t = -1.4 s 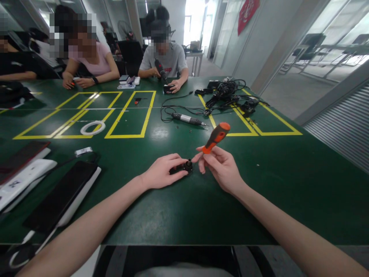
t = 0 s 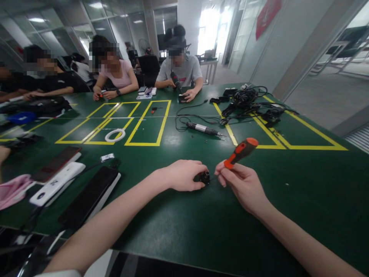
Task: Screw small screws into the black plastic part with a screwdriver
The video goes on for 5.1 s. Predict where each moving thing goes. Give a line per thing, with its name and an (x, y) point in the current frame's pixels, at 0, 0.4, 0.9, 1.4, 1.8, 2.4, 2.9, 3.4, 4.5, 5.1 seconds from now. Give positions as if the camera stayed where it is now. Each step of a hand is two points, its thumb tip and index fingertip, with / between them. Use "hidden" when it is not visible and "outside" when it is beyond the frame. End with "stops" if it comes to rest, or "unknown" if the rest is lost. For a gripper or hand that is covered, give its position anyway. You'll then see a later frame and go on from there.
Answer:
orange and gray screwdriver: (236, 156) (236, 160) (249, 163) (244, 169) (240, 158) (238, 160) (240, 163) (233, 161) (233, 156) (236, 159)
left hand: (204, 187)/(203, 179) (203, 187)/(205, 180) (204, 190)/(207, 182) (202, 189)/(206, 182) (201, 187)/(206, 181) (208, 190)/(211, 182) (209, 192)/(205, 177) (210, 192)/(204, 178) stops
right hand: (219, 168)/(216, 171) (219, 171)/(218, 173) (221, 171)/(224, 175) (215, 176)/(220, 179) (219, 168)/(220, 171) (219, 172)/(219, 173) (217, 172)/(220, 178) (216, 173)/(218, 175) (220, 169)/(213, 174) (218, 171)/(215, 173)

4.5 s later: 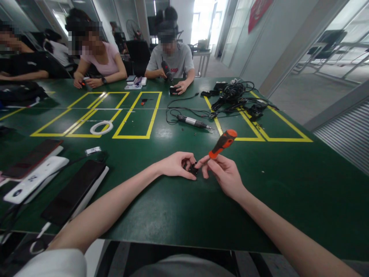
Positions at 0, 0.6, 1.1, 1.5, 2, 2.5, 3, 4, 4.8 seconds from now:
orange and gray screwdriver: (219, 148) (223, 151) (219, 148) (217, 152) (219, 154) (219, 151) (216, 150) (217, 149) (195, 168)
left hand: (198, 182)/(191, 169) (197, 182)/(191, 169) (198, 182)/(191, 169) (197, 183)/(191, 170) (194, 160)/(197, 163) (197, 167)/(198, 166) (197, 167)/(198, 166) (197, 166)/(199, 168) (196, 164)/(199, 167)
right hand: (206, 160)/(200, 165) (204, 162)/(202, 164) (205, 162)/(201, 161) (201, 164)/(200, 159) (199, 166)/(202, 166) (204, 163)/(199, 166) (205, 163)/(201, 164) (208, 162)/(203, 161) (202, 167)/(200, 171)

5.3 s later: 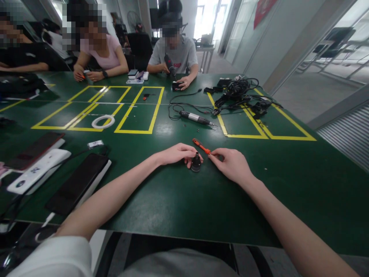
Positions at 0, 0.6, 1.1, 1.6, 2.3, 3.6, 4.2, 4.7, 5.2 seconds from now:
orange and gray screwdriver: (204, 148) (200, 147) (200, 147) (200, 147) (200, 147) (200, 147) (226, 136) (229, 146) (219, 137)
black plastic part: (196, 162) (200, 162) (202, 151) (204, 150) (204, 156) (195, 156) stops
left hand: (197, 156)/(201, 163) (196, 155)/(199, 157) (193, 148)/(195, 144) (198, 155)/(200, 147) (199, 157)/(197, 154) (194, 166)/(195, 157) (185, 155)/(196, 154) (193, 154)/(194, 157) (194, 155)/(199, 153)
right hand: (209, 155)/(209, 158) (196, 168)/(197, 163) (204, 155)/(208, 153) (208, 150)/(201, 145) (199, 161)/(198, 154) (200, 161)/(202, 153) (217, 139)/(215, 146) (210, 151)/(205, 155) (201, 152)/(202, 153)

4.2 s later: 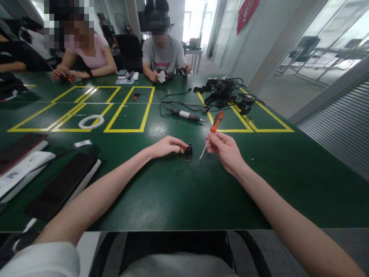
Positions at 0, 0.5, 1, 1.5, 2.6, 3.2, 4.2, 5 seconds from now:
orange and gray screwdriver: (214, 129) (217, 136) (208, 129) (209, 126) (207, 133) stops
left hand: (178, 152)/(189, 150) (186, 150)/(187, 154) (187, 152)/(192, 150) (187, 151)/(191, 152) (181, 169)/(192, 150) (186, 152)/(192, 151) (188, 160)/(191, 155) (187, 160)/(191, 156)
right hand: (207, 134)/(206, 141) (201, 145)/(196, 150) (193, 146)/(193, 148) (197, 144)/(197, 138) (197, 144)/(194, 147) (198, 144)/(195, 146) (198, 143)/(195, 145) (197, 144)/(194, 149)

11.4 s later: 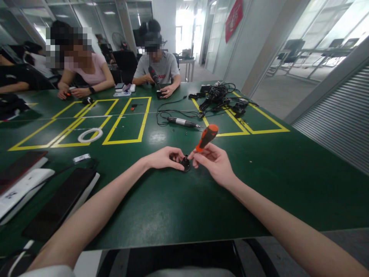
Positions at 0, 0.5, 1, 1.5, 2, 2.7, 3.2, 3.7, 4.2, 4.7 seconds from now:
left hand: (185, 171)/(184, 164) (185, 172)/(184, 164) (185, 172)/(183, 164) (185, 172)/(184, 164) (186, 170)/(184, 164) (186, 171)/(189, 160) (186, 170)/(186, 161) (187, 159)/(186, 160) (188, 161)/(192, 155) (188, 160)/(189, 158)

